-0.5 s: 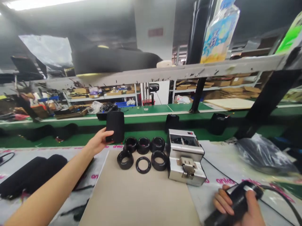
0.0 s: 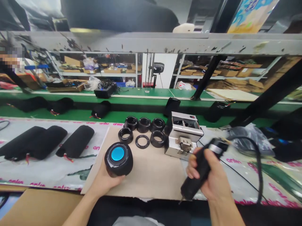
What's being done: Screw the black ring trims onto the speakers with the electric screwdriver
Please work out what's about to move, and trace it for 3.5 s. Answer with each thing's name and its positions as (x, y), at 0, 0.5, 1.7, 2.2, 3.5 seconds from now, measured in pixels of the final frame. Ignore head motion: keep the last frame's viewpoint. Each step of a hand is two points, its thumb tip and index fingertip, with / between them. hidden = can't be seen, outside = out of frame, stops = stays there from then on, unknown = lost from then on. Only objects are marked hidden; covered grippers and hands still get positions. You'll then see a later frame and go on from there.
black electric screwdriver: (203, 169) (140, 139) (168, 163) (153, 167) (154, 167)
black ring trim: (143, 141) (139, 142) (152, 166) (148, 169) (145, 171)
left hand: (126, 173)/(118, 155) (126, 172)/(116, 145) (122, 178)/(119, 146) (123, 178)/(116, 142) (125, 176)/(117, 143)
right hand: (198, 150)/(192, 153) (137, 145)/(140, 139) (161, 175)/(163, 160) (151, 178)/(152, 158) (150, 180)/(150, 158)

